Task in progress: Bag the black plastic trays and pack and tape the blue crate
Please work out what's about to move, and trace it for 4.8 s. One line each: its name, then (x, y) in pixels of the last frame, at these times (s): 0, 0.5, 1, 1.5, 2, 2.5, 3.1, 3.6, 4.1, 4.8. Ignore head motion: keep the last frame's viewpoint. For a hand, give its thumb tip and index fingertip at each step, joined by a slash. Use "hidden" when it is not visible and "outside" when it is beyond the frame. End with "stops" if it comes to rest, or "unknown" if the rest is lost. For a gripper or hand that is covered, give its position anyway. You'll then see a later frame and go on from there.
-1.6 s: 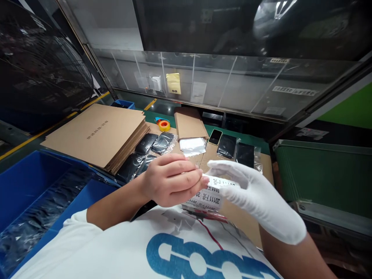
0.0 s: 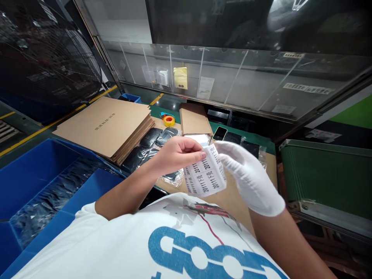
white sheet of printed stickers: (205, 172) (227, 153) (212, 160) (218, 187) (216, 195) (221, 196) (214, 188) (213, 186) (209, 188) (224, 175)
left hand: (207, 156)/(205, 160) (209, 161)/(211, 154) (199, 157)/(193, 160) (201, 179)/(208, 166) (212, 174)/(208, 169) (218, 167)/(206, 168) (215, 162)/(205, 167) (211, 155)/(208, 158) (204, 152)/(190, 163) (188, 136)/(184, 146)
right hand: (217, 159)/(214, 148) (208, 170)/(206, 171) (218, 170)/(218, 176) (219, 169)/(216, 166) (213, 174)/(208, 179) (207, 178)/(199, 181) (210, 167)/(210, 179) (206, 169)/(205, 175) (203, 170)/(201, 175) (214, 163)/(209, 165)

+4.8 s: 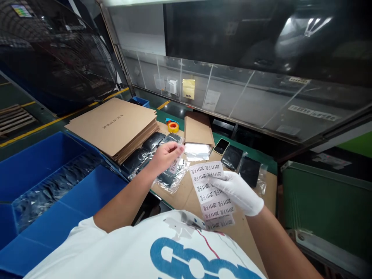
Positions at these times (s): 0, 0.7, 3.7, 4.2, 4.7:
white sheet of printed stickers: (212, 194) (221, 193) (159, 83) stops
small printed sticker strip: (177, 157) hidden hidden hidden (233, 191)
left hand: (185, 149)/(180, 157) (215, 192)/(209, 193) (138, 129)/(135, 138) (180, 163)/(188, 149) (238, 189)/(231, 194)
right hand: (207, 178)/(202, 179) (225, 188)/(214, 184) (132, 133)/(132, 134) (180, 151)/(176, 159) (239, 193)/(237, 185)

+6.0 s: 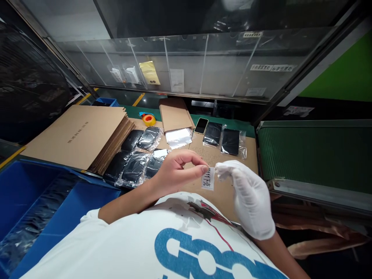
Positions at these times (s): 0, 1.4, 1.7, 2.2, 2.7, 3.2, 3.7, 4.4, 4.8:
small printed sticker strip: (208, 178) (213, 179) (213, 178) (212, 184) (208, 171) (215, 168) (213, 172) (211, 174) (219, 174)
left hand: (208, 169)/(209, 172) (206, 176)/(206, 177) (203, 178)/(206, 180) (213, 183)/(221, 173) (209, 167)/(212, 161) (207, 167)/(210, 169) (208, 172)/(207, 179) (214, 172)/(211, 178) (207, 175)/(209, 173)
right hand: (228, 172)/(217, 171) (212, 183)/(208, 184) (214, 183)/(208, 185) (210, 175)/(212, 186) unknown

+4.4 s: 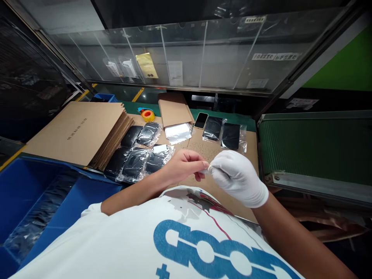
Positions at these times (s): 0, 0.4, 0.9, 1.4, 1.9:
small printed sticker strip: (209, 167) (217, 167) (211, 174) (211, 178) (206, 172)
left hand: (212, 166)/(209, 172) (205, 169)/(206, 167) (209, 174)/(206, 176) (211, 178)/(208, 184) (212, 169)/(209, 174)
right hand: (215, 166)/(213, 175) (226, 158)/(207, 158) (203, 179)/(211, 189) (211, 183)/(228, 193) (209, 177)/(214, 190)

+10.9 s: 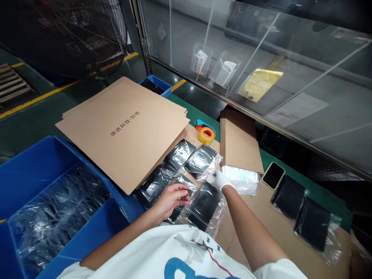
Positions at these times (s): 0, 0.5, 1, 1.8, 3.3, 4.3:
white printed paper slip: (212, 180) (233, 198) outside outside outside outside
left hand: (189, 192)/(188, 189) (202, 211)/(197, 204) outside outside outside/(268, 272) outside
right hand: (211, 181)/(212, 176) (237, 200)/(235, 201) outside outside (332, 269)/(322, 256) outside

